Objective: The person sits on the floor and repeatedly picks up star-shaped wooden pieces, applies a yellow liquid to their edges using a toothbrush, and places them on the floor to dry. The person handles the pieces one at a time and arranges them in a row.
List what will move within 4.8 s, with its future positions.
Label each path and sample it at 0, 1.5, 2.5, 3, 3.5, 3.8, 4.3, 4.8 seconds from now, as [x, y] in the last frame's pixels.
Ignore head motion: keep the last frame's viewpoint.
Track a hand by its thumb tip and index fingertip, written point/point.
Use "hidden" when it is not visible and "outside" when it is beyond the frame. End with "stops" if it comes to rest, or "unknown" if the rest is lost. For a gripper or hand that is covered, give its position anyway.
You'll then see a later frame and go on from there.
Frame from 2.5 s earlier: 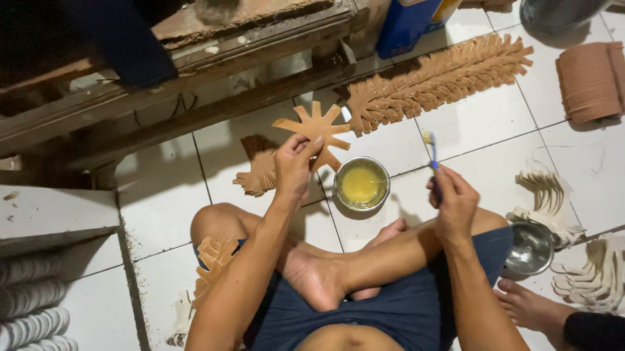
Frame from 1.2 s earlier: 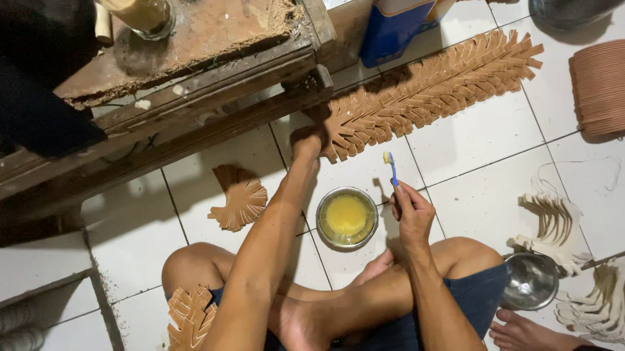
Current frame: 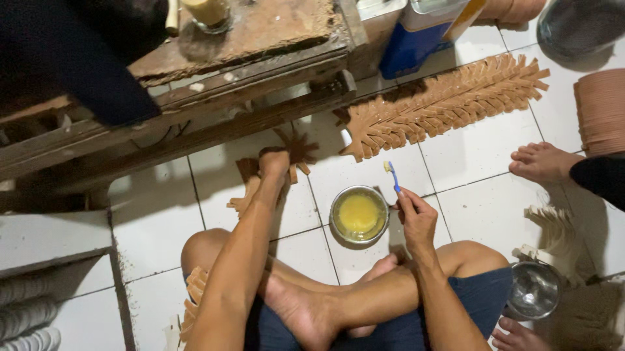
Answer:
blue toothbrush: [395, 182] [385, 224] [407, 229] [395, 214] [388, 237] [387, 236] [440, 218] [487, 202]
tan star-shaped cutout: [293, 152] [334, 266] [336, 261] [337, 267] [330, 257] [329, 258] [334, 250] [328, 247]
left hand: [289, 146]/[288, 151] [333, 245]/[343, 220] [338, 249]/[346, 231] [336, 252]/[349, 235] [332, 250]/[346, 232] [330, 248]/[345, 230] [329, 248]/[340, 220] [334, 250]/[343, 229]
right hand: [401, 194]/[397, 189] [399, 241]/[394, 222] [422, 248]/[418, 230] [410, 234]/[406, 217] [408, 256]/[400, 238] [405, 255]/[396, 237] [377, 216]/[374, 203] [498, 229]/[498, 214]

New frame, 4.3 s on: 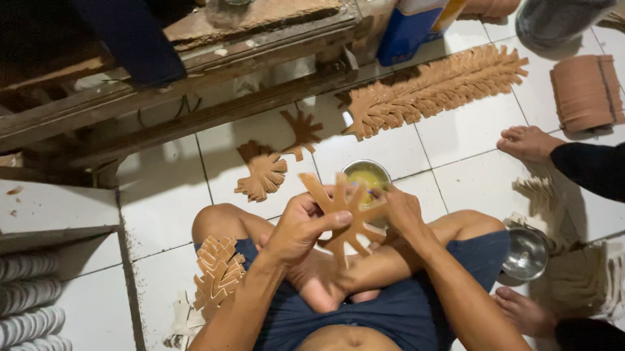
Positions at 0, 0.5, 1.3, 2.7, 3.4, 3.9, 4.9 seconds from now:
blue toothbrush: [437, 186] [477, 174] [393, 188] [394, 198] [410, 195] [411, 196] [486, 178]
tan star-shaped cutout: [342, 214] [335, 213] [332, 210] [325, 197] [322, 179] [325, 181] [332, 207]
left hand: [337, 211]/[346, 188] [342, 213]/[349, 196] [333, 204]/[347, 187] [331, 189]/[333, 163] [335, 181]/[319, 147] [340, 180]/[326, 145] [322, 201]/[336, 180]
right hand: [376, 198]/[372, 187] [487, 197]/[487, 184] [407, 207]/[403, 188] [404, 213]/[402, 195] [421, 215]/[419, 198] [419, 214]/[418, 196] [492, 187]/[473, 177]

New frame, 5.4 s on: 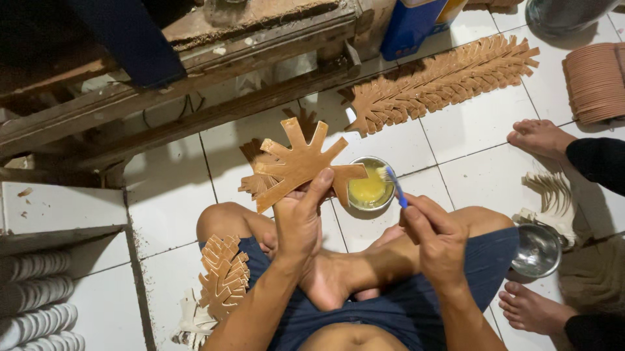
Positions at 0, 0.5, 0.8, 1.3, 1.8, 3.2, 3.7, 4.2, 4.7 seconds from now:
blue toothbrush: [398, 191] [388, 197] [392, 194] [461, 185] [432, 194] [460, 171] [442, 177] [434, 183] [429, 184]
tan star-shaped cutout: [305, 167] [307, 174] [316, 177] [323, 216] [311, 215] [322, 141] [346, 122] stops
left hand: [322, 176]/[318, 157] [329, 181]/[340, 170] [335, 186]/[339, 172] [341, 209]/[340, 188] [335, 217]/[339, 203] [326, 156]/[327, 153] [335, 131]/[337, 141] [335, 128]/[334, 144] [332, 132]/[332, 148]
right hand: [410, 212]/[403, 195] [400, 211]/[396, 195] [409, 210]/[405, 194] [467, 200]/[459, 187] [440, 208]/[432, 195] [461, 182]/[456, 175] [445, 190]/[441, 185] [437, 196]/[434, 192] [432, 198]/[429, 193]

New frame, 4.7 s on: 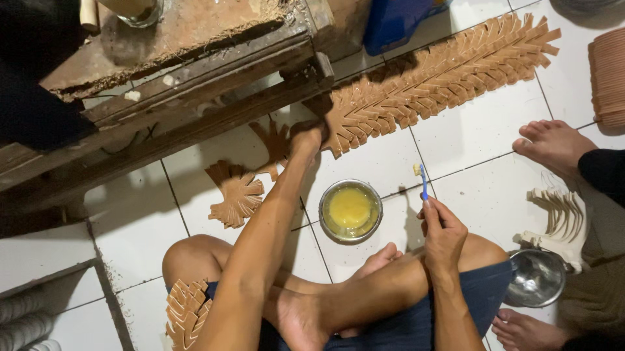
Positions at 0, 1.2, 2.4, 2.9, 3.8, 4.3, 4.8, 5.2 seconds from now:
blue toothbrush: [425, 188] [420, 180] [416, 176] [414, 177] [414, 180] [412, 176] [416, 169] [390, 176]
tan star-shaped cutout: hidden hidden hidden hidden hidden [285, 161] [276, 210] [277, 207]
left hand: [318, 125]/[320, 141] [260, 150]/[254, 154] [282, 155]/[269, 150] [254, 193]/[220, 184] [329, 138]/[321, 127] [284, 176]/[278, 167] [284, 213]/[280, 209] [256, 182]/[250, 186]
right hand: [427, 204]/[424, 197] [423, 196]/[421, 187] [423, 190]/[421, 182] [419, 190]/[419, 182] [419, 196]/[419, 188] [417, 191]/[415, 186] [420, 181]/[417, 178] [399, 189]/[397, 177]

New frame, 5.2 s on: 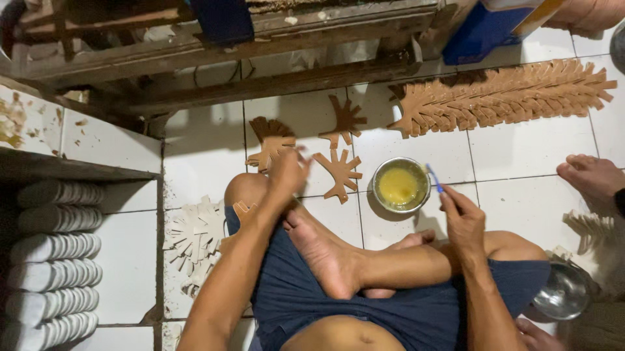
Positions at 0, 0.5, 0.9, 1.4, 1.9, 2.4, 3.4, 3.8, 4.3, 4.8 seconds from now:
blue toothbrush: [436, 182] [417, 186] [416, 192] [446, 195] [460, 220] [454, 211] [436, 202] [471, 188] [440, 206] [468, 200]
tan star-shaped cutout: hidden [247, 236] [256, 235] [305, 223] [388, 242] [381, 239] [376, 221] [370, 206] [373, 211] [358, 195]
left hand: [312, 159]/[304, 162] [222, 224]/[196, 209] [258, 252]/[240, 240] [293, 220]/[303, 214] [393, 218]/[403, 199] [388, 218]/[397, 201] [379, 209]/[393, 198] [365, 206]/[381, 190] [381, 210]/[396, 195] [376, 199]/[383, 189]
right hand: [442, 196]/[443, 186] [426, 199]/[426, 189] [421, 199]/[421, 193] [461, 209]/[457, 201] [471, 240]/[474, 220] [461, 234]/[457, 214] [453, 221]/[451, 202] [481, 207]/[479, 191] [460, 227]/[455, 210] [480, 218]/[476, 203]

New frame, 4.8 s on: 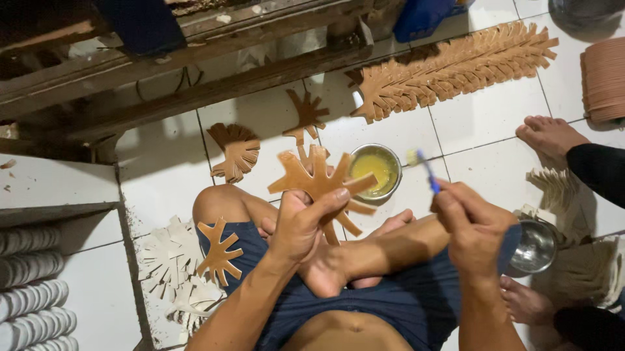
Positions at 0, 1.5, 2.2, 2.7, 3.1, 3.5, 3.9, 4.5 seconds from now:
blue toothbrush: [431, 177] [427, 178] [413, 153] [413, 132] [401, 144] [394, 150] [426, 128] [422, 136]
tan star-shaped cutout: [323, 191] [306, 160] [325, 149] [340, 139] [318, 131] [322, 131] [321, 132] [306, 121]
left hand: [341, 192]/[347, 180] [321, 158]/[325, 144] [342, 148]/[353, 140] [352, 135]/[364, 130] [337, 129]/[347, 124] [337, 130]/[352, 127] [340, 129]/[352, 124] [323, 124]/[333, 122]
right hand: [444, 193]/[438, 179] [438, 188]/[435, 177] [418, 173]/[417, 154] [400, 150]/[395, 149] [407, 166]/[405, 145] [408, 168]/[405, 150] [415, 150]/[403, 144] [432, 158]/[426, 145]

